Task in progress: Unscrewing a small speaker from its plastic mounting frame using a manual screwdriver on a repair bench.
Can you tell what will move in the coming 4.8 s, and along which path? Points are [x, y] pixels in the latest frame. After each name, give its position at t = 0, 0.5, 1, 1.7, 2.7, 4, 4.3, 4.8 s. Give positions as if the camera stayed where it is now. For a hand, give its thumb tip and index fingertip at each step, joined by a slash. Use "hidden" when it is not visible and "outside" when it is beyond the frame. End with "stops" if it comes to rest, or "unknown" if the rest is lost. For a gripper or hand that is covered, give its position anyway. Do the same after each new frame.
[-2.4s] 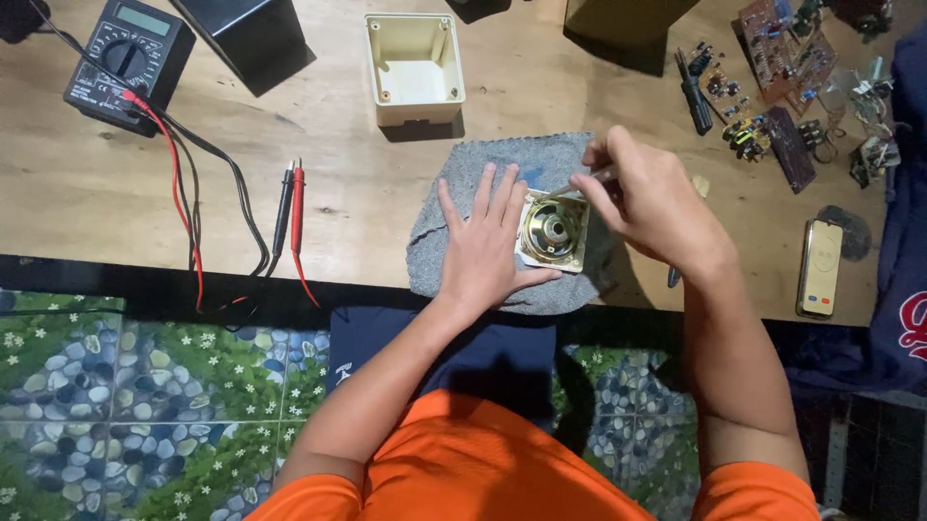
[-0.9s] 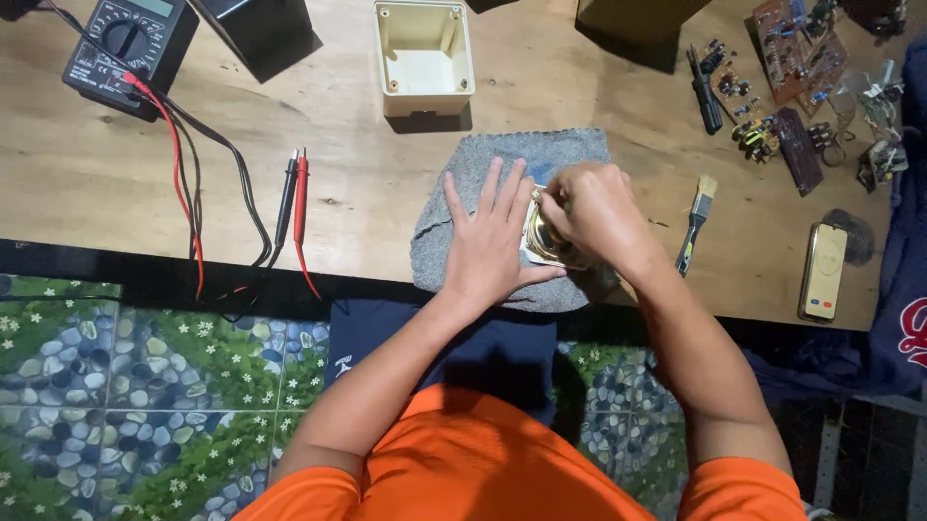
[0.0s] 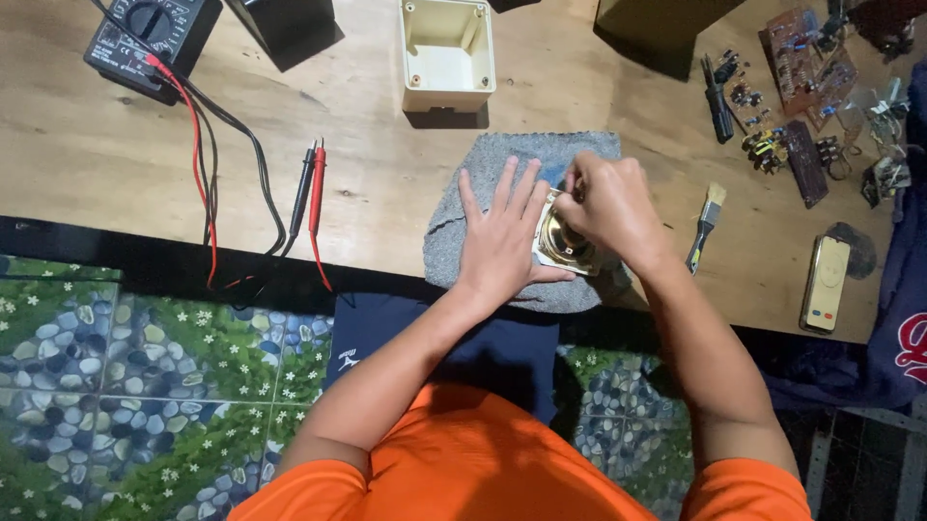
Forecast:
clear-handled screwdriver: [578, 187] [636, 156] [674, 207] [669, 242] [653, 257] [653, 263] [654, 262] [648, 254]
right hand: [563, 198]/[569, 191] [610, 165]/[615, 154] [647, 202]/[650, 179] [679, 219]/[664, 212] [648, 242]/[667, 241] [648, 245]/[667, 248] [651, 245]/[669, 247] [635, 238]/[659, 247]

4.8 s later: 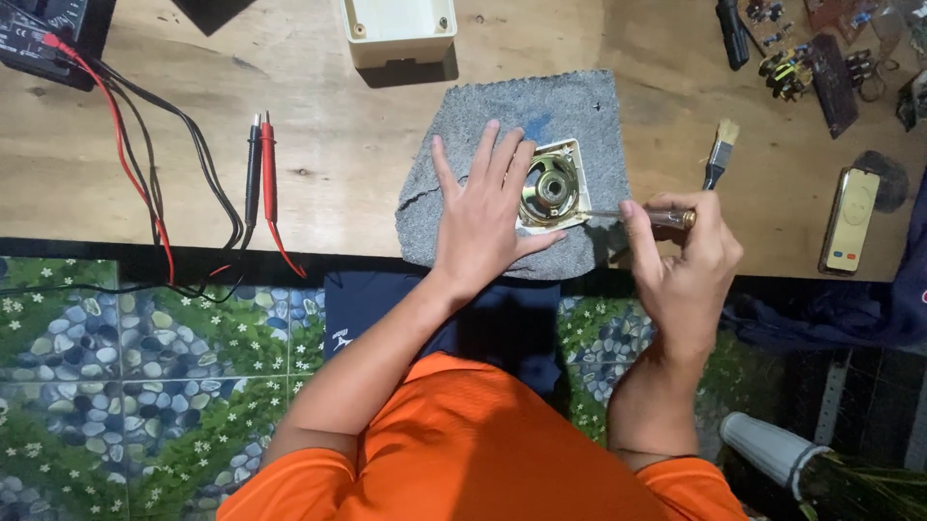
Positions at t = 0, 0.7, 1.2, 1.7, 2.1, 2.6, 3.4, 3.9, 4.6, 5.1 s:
clear-handled screwdriver: [645, 217] [635, 218] [635, 207] [627, 210] [627, 211] [636, 206] [638, 207] [640, 210] [643, 211] [643, 201]
right hand: [630, 199]/[658, 208] [624, 217]/[632, 214] [625, 221]/[640, 200] [630, 210]/[649, 201] [626, 220]/[637, 214] [615, 225]/[646, 198] [624, 212]/[654, 196] [616, 227]/[647, 204] [613, 226]/[641, 198] [643, 198]/[646, 182]

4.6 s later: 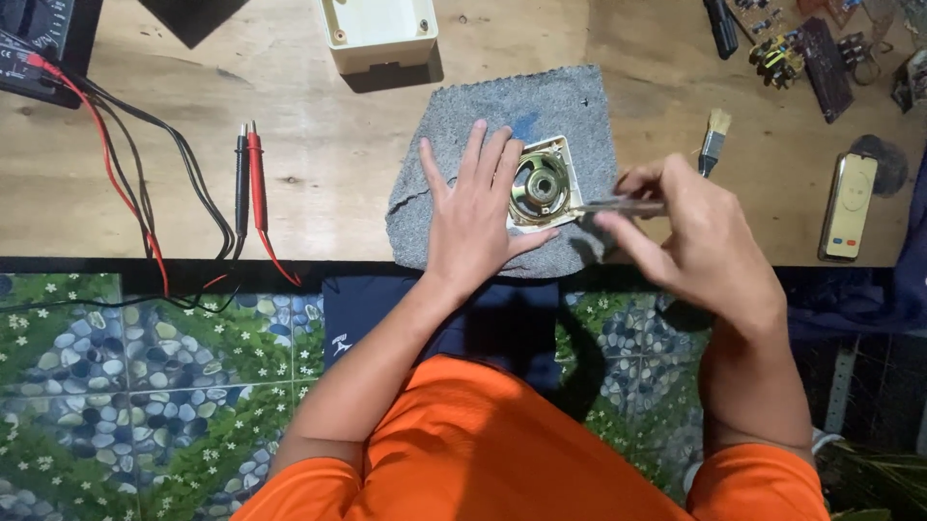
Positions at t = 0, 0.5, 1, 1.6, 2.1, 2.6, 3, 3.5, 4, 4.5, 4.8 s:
clear-handled screwdriver: [630, 207] [628, 198] [582, 216] [574, 216] [667, 215] [638, 219] [632, 198] [635, 213] [622, 214] stops
left hand: [561, 232]/[515, 140] [561, 232]/[516, 139] [561, 230]/[515, 142] [559, 232]/[514, 139] [560, 232]/[512, 139] [565, 227]/[491, 138] [562, 254]/[504, 127] [551, 232]/[503, 126] [550, 231]/[527, 126] [564, 218]/[530, 118] [563, 219]/[532, 114]
right hand: [600, 223]/[628, 194] [628, 194]/[630, 178] [570, 217]/[571, 201] [556, 223]/[574, 203] [672, 210]/[670, 200] [646, 209]/[659, 196] [632, 190]/[644, 178] [654, 197]/[660, 183] [631, 201]/[639, 187] stops

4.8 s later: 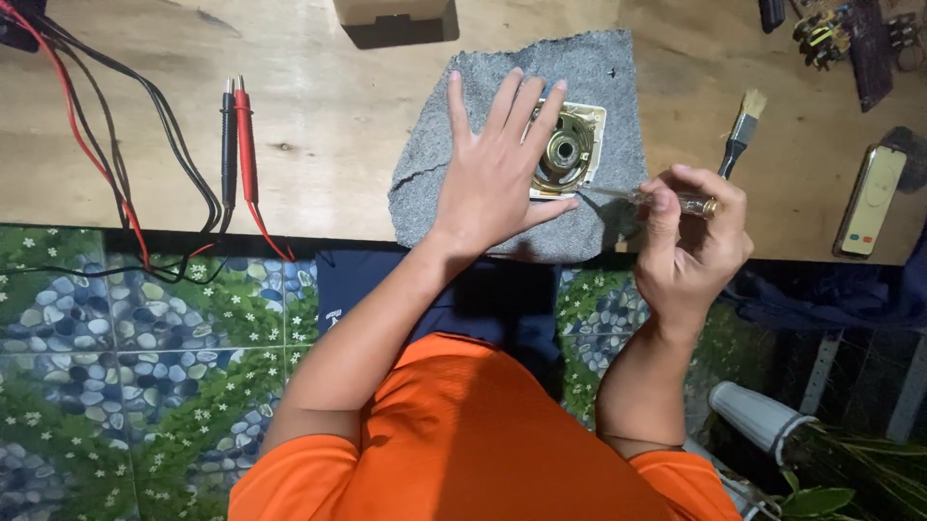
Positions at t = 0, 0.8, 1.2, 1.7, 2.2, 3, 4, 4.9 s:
clear-handled screwdriver: [655, 200] [643, 194] [627, 183] [639, 189] [618, 194] stops
left hand: [583, 203]/[560, 83] [584, 201]/[561, 81] [586, 202]/[564, 79] [584, 200]/[564, 81] [584, 199]/[560, 84] [591, 203]/[555, 86] [603, 180]/[555, 85] [603, 184]/[556, 84]
right hand: [667, 187]/[679, 172] [633, 186]/[652, 173] [716, 161]/[680, 188] [780, 179]/[714, 214] [736, 185]/[683, 221] [738, 190]/[682, 222] [740, 189]/[683, 223] [749, 189]/[692, 218]

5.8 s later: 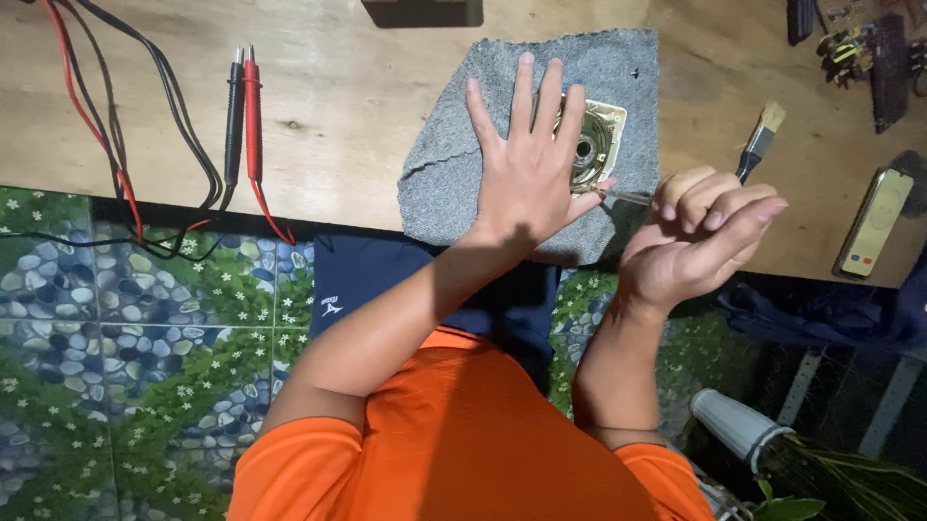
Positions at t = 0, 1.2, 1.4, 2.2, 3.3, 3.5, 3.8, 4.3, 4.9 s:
clear-handled screwdriver: [643, 200] [651, 183] [649, 186] [614, 192] [606, 246] [606, 276] [654, 213] [668, 201] [672, 200]
small speaker in cream plastic frame: [584, 146] [583, 146] [583, 147] [582, 148] [559, 213] [559, 242] [595, 164] [603, 148] [604, 146]
left hand: [617, 187]/[578, 85] [607, 192]/[575, 84] [609, 198]/[576, 84] [619, 191]/[573, 86] [579, 255]/[547, 171] [580, 283]/[546, 203] [611, 210]/[587, 113] [634, 192]/[601, 90] [636, 193]/[599, 87]
right hand: [775, 209]/[711, 225] [639, 156]/[679, 184] [653, 160]/[675, 181] [708, 186]/[690, 231] [694, 215]/[646, 240] [692, 239]/[641, 277] [796, 194]/[723, 221] [824, 185]/[744, 211] [825, 186]/[745, 214]

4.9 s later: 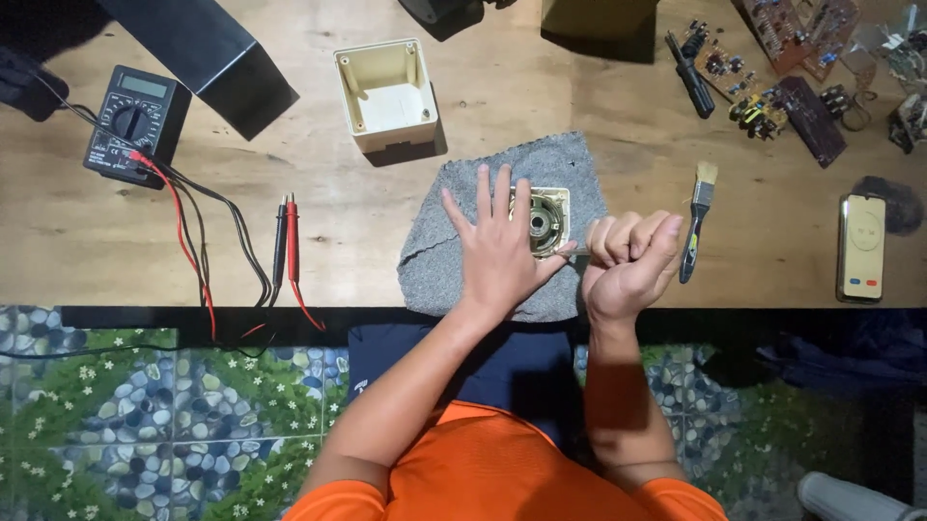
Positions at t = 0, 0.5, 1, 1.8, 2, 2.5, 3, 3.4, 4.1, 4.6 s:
left hand: [576, 254]/[525, 184] [552, 248]/[525, 182] [553, 255]/[519, 194] [574, 242]/[517, 174] [573, 243]/[521, 171] [568, 245]/[521, 168] [589, 245]/[521, 170] [580, 242]/[521, 171] [545, 238]/[525, 168] [575, 241]/[523, 172]
right hand: [682, 223]/[638, 253] [616, 203]/[596, 250] [583, 217]/[572, 211] [575, 191]/[577, 230] [613, 186]/[596, 220] [572, 230]/[583, 262] [597, 207]/[599, 247] [609, 199]/[606, 246] [577, 234]/[577, 273] [575, 201]/[577, 247]

